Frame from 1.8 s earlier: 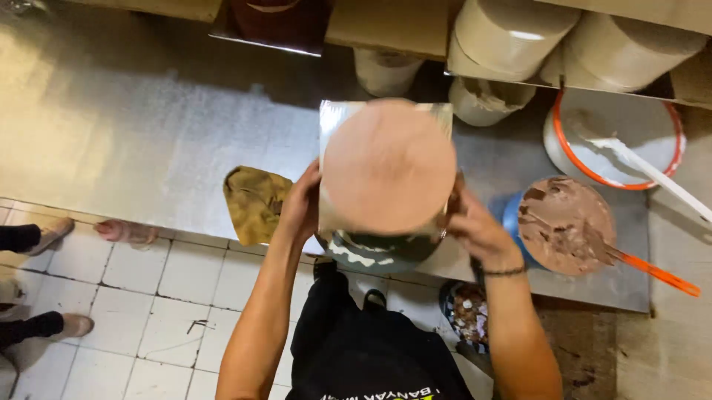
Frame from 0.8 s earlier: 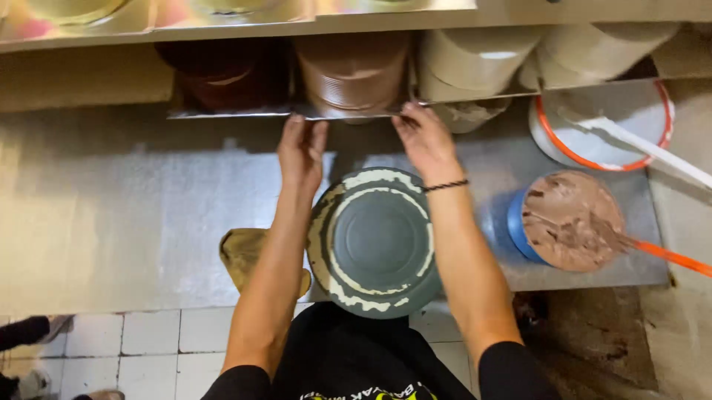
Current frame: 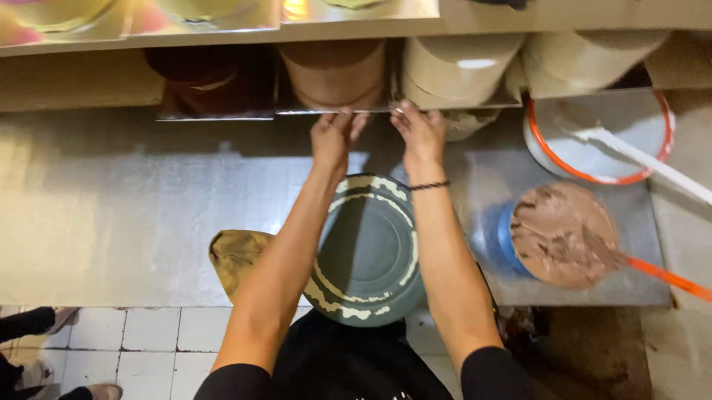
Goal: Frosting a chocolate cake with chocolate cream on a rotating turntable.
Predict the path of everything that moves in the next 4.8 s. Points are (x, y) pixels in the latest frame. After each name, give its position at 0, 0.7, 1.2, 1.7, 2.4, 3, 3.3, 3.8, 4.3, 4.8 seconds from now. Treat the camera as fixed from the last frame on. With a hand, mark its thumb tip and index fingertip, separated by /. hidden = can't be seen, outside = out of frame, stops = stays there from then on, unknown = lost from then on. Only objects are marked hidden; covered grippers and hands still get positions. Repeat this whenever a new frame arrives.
dark chocolate sponge cake on silver board: (214, 81) (214, 81) (214, 77) (292, 239) (347, 221) (346, 232) stops
left hand: (347, 111)/(343, 106) (191, 110)/(194, 107) (185, 125)/(175, 109) (252, 275)/(253, 250) (283, 202)/(279, 187) (230, 227)/(233, 218) (433, 314)/(440, 294) (452, 298)/(458, 289) (474, 320)/(473, 301) (297, 128)/(298, 127)
right hand: (405, 100)/(413, 105) (316, 115)/(313, 110) (282, 120)/(285, 107) (352, 284)/(358, 249) (407, 273)/(412, 262) (603, 305)/(610, 288) (632, 284)/(675, 275) (609, 254)/(620, 235) (450, 193)/(440, 167) (399, 140)/(394, 129)

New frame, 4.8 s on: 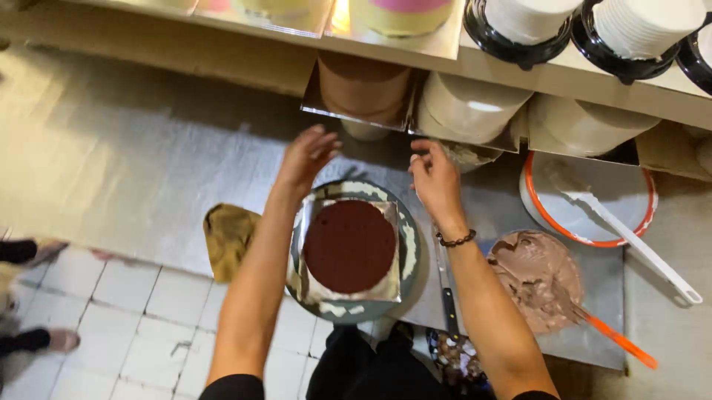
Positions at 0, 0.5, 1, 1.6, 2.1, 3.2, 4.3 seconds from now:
light brown frosted cake on silver board: (362, 89) (353, 87) (351, 83) (348, 83) (358, 86) stops
mustard yellow cloth: (229, 239) (229, 239) (229, 239) (229, 239) (235, 234) (409, 177) (394, 151)
left hand: (319, 130)/(320, 128) (363, 117)/(361, 120) (360, 114)/(360, 120) (358, 113)/(359, 117) (234, 243)/(239, 222) (372, 138)/(369, 136) (386, 116)/(382, 121)
right hand: (415, 159)/(412, 147) (400, 148)/(408, 117) (386, 150)/(400, 136) (406, 146)/(403, 124) (445, 196)/(437, 168) (434, 149)/(423, 153) (411, 128)/(410, 130)

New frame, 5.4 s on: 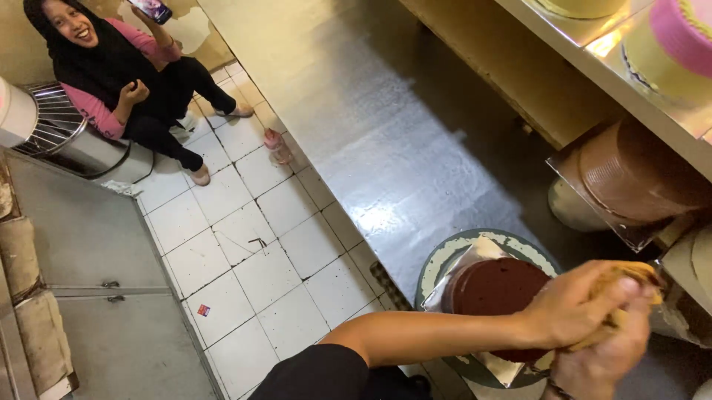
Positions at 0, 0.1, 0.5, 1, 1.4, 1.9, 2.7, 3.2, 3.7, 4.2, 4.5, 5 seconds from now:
mustard yellow cloth: (617, 300) (626, 309) (655, 357) (587, 286) (592, 284) (602, 306) (625, 331) (615, 309) (573, 287) (575, 304) (534, 276) (441, 196)
left hand: (626, 289)/(634, 277) (630, 294)/(638, 271) (635, 304)/(635, 291) (595, 249)/(575, 251) (598, 251)/(583, 253) (630, 295)/(614, 280) (651, 276)/(604, 272) (586, 255)/(576, 241) (587, 260)/(600, 240) (592, 252)/(597, 259) (557, 297)/(566, 260) (466, 180)/(447, 152)
right hand: (571, 304)/(625, 285) (570, 317)/(639, 301) (698, 358)/(666, 361) (634, 268)/(605, 279) (615, 264)/(604, 272) (587, 307)/(590, 308) (643, 316)/(662, 309) (634, 292)/(656, 275) (604, 261)/(625, 249) (604, 290)/(624, 272) (547, 336)/(551, 299) (620, 328)/(609, 318)

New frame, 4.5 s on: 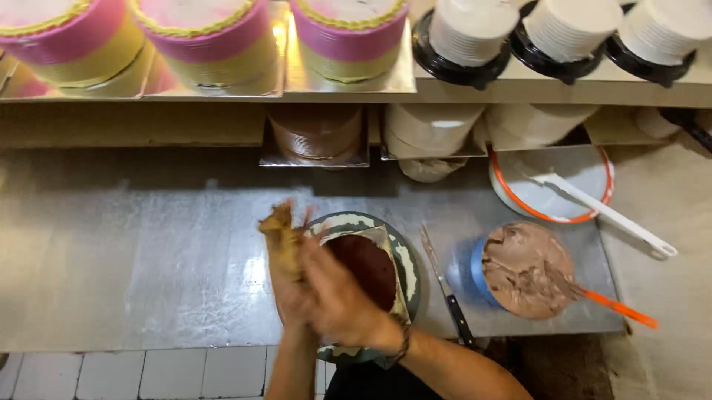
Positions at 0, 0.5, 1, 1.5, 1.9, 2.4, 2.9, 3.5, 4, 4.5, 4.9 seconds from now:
light brown frosted cake on silver board: (316, 132) (316, 132) (311, 117) (317, 124) stops
mustard yellow cloth: (284, 239) (218, 234) (203, 236) stops
orange-handled spatula: (601, 300) (601, 300) (601, 300) (601, 300) (564, 281) (558, 240) (525, 293) (494, 260) (439, 255) (538, 264) (516, 291)
left hand: (294, 243)/(279, 212) (210, 210)/(174, 207) (262, 145)/(263, 144) (203, 249)/(212, 238) (467, 353)/(472, 327) (487, 322)/(453, 280) (483, 319)/(449, 275) (428, 335)/(435, 304) (417, 336)/(427, 310) (456, 307)/(438, 265) (460, 309)/(443, 263)
right hand: (295, 286)/(281, 257) (369, 199)/(364, 197) (358, 145)/(358, 148) (469, 228)/(474, 236) (577, 289)/(602, 292) (567, 237)/(574, 250) (540, 298)/(528, 294) (511, 273)/(506, 258) (467, 273)/(461, 265) (547, 267)/(532, 266) (528, 297)/(522, 288)

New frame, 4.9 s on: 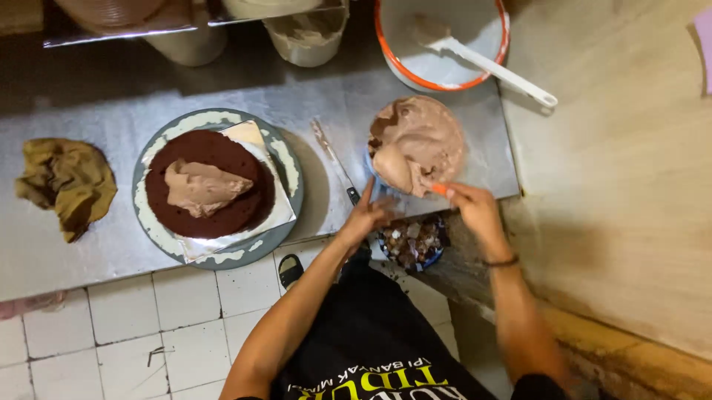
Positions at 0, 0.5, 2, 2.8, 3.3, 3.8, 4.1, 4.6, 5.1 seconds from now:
mustard yellow cloth: (67, 184) (67, 184) (67, 184) (67, 184) (67, 184) (67, 184) (88, 184) (197, 317) (189, 331)
orange-handled spatula: (437, 189) (311, 188) (447, 159) (450, 202) (457, 197) (480, 187) stops
left hand: (386, 218)/(368, 175) (347, 269)/(357, 242) (394, 228)/(371, 192) (407, 232)/(389, 188) (393, 280)/(407, 261) (125, 237)/(103, 221) (107, 191)/(97, 175) (201, 316)/(197, 297) (149, 333)/(180, 323)
right hand: (446, 193)/(441, 185) (330, 193)/(329, 181) (454, 166)/(446, 164) (468, 227)/(464, 205) (451, 194)/(478, 183) (399, 255)/(400, 228) (410, 261)/(412, 246) (214, 316)/(201, 313) (190, 369)/(176, 372)

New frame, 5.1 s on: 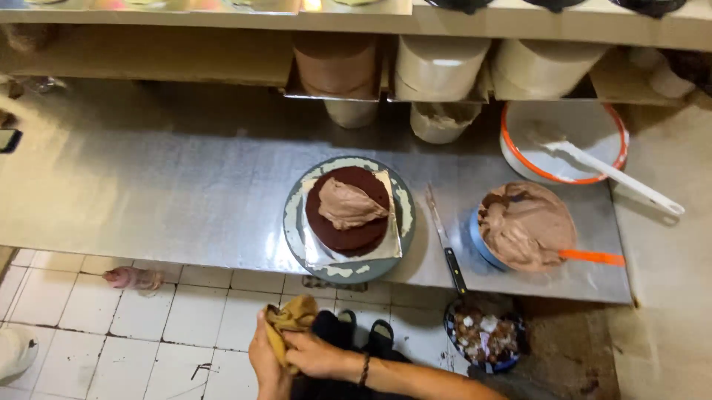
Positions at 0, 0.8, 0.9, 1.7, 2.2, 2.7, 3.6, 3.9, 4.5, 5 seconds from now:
dark chocolate sponge cake on silver board: (347, 210) (347, 210) (347, 210) (376, 202) (363, 207) stops
grey-green cake turntable: (348, 219) (348, 219) (380, 215) (375, 229) (367, 225) (363, 217) (367, 216) (366, 213) (372, 205) (365, 214)
mustard yellow cloth: (290, 326) (251, 215) stops
black-handled palette knife: (446, 242) (461, 230) (470, 241) (456, 237) (435, 228) (465, 237) (406, 235) (404, 224) (408, 220) (422, 219)
left hand: (260, 317)/(280, 320) (315, 211)/(308, 196) (324, 205)/(317, 189) (321, 195)/(324, 189) (315, 196)/(310, 181) (304, 241)/(303, 233) (305, 235)/(304, 226) (306, 232)/(302, 227) (317, 238)/(314, 235) (314, 249)/(307, 247)
right hand: (288, 358)/(277, 357) (466, 271)/(480, 253) (473, 276)/(482, 264) (423, 273)/(430, 274) (427, 268)/(426, 260) (480, 276)/(477, 245) (456, 266)/(430, 246) (450, 262)/(432, 240) (452, 250)/(432, 237) (447, 244)/(436, 228)

